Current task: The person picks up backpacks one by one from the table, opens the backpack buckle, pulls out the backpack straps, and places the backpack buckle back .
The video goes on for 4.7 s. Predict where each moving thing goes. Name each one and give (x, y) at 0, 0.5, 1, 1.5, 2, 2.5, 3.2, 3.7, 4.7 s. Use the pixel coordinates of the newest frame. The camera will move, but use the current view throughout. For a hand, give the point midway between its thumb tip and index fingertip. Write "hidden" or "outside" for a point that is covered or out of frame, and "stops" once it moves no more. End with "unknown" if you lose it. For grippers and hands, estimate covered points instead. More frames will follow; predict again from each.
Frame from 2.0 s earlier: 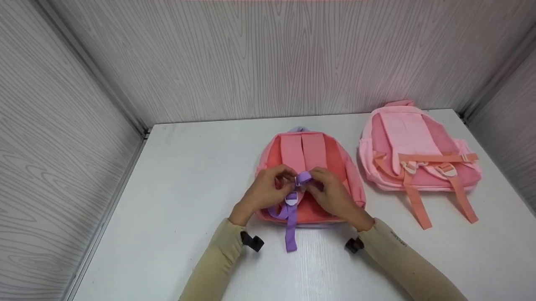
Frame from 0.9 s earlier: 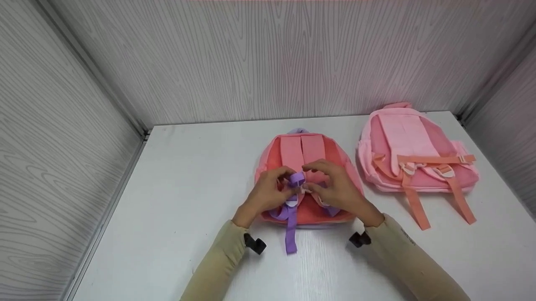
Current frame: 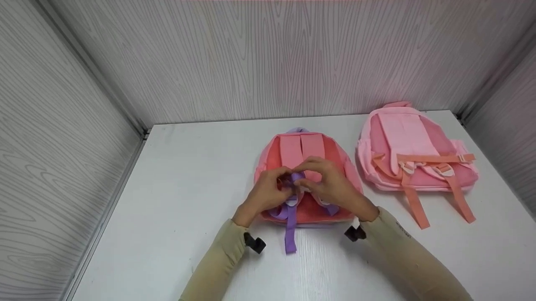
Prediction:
purple backpack chest strap with white buckle: (297, 178) (301, 177) (297, 177) (300, 176) (304, 178) (307, 177) (315, 177) stops
right hand: (290, 174) (295, 173) (296, 172) (299, 170) (304, 164) (313, 162) (331, 164) (337, 164) (347, 164)

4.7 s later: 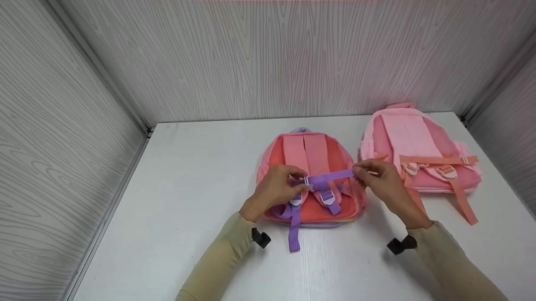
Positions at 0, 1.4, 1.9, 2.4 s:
purple backpack chest strap with white buckle: (322, 178) (334, 179) (338, 179) (345, 180)
left hand: (304, 178) (331, 178) (341, 177) (351, 176)

